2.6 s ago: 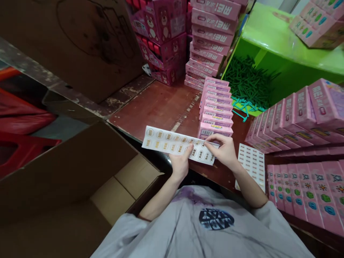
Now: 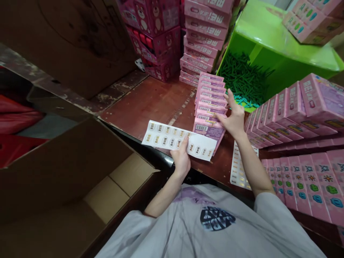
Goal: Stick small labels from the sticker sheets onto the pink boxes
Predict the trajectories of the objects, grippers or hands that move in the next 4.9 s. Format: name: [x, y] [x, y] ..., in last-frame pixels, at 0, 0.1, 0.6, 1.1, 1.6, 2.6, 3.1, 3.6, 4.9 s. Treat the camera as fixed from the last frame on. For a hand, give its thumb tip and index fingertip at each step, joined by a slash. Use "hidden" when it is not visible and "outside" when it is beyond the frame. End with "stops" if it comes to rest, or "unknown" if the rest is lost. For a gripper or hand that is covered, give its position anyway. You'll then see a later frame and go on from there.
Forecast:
left hand: [187, 137]/[179, 132] [189, 136]/[181, 132] [187, 133]/[184, 129] [183, 131]/[181, 128] [187, 132]/[184, 128] [182, 130]/[179, 130] [184, 132]/[181, 132] [193, 134]/[192, 134] [186, 133]/[184, 135]
right hand: [213, 117]/[215, 104] [210, 119]/[211, 108] [201, 132]/[201, 135] [215, 106]/[218, 104] [197, 125]/[195, 122] [218, 104]/[220, 104] [210, 103]/[211, 96] [203, 135]/[207, 133] [202, 133]/[203, 134]

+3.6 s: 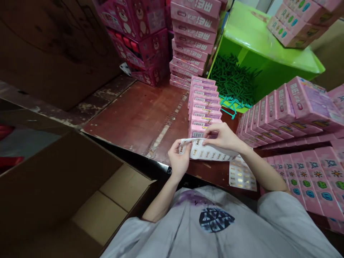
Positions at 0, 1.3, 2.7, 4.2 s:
left hand: [191, 143]/[189, 142] [183, 143]/[180, 144] [187, 146]/[185, 146] [190, 149]/[188, 149]
right hand: [200, 143]/[205, 141] [200, 141]/[201, 143] [203, 143]/[202, 143] [203, 149]/[204, 154]

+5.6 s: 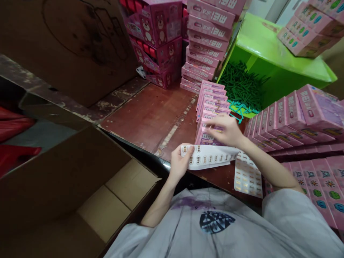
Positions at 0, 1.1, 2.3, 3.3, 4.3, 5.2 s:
left hand: [194, 147]/[193, 148] [181, 142]/[183, 144] [180, 137]/[183, 146] [179, 143]/[186, 156] [142, 137]/[147, 141] [138, 137]/[138, 136]
right hand: [206, 126]/[206, 124] [212, 93]/[212, 86] [214, 89]/[215, 88] [182, 147]/[180, 150] [213, 81]/[216, 80] [214, 81]/[217, 71]

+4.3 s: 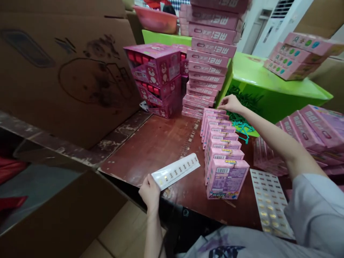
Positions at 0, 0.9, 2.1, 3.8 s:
left hand: [150, 175]/[155, 178] [146, 176]/[146, 174] [211, 163]/[201, 154] [233, 137]/[234, 139]
right hand: [217, 108]/[220, 107] [218, 107]/[219, 99] [245, 128]/[236, 124] [221, 159]/[231, 152]

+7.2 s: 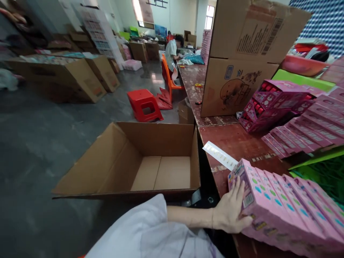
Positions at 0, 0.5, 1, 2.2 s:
left hand: [253, 227]/[244, 183] [227, 187]/[227, 179] [234, 213]/[238, 197] [240, 194]/[241, 170]

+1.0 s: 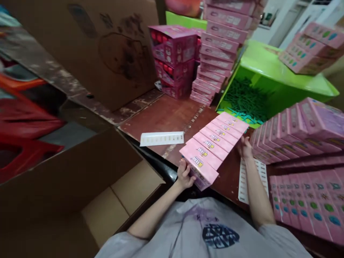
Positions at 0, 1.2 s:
left hand: [195, 178]/[190, 167] [191, 162]/[184, 141]
right hand: [245, 135]/[235, 132] [250, 144]/[243, 136]

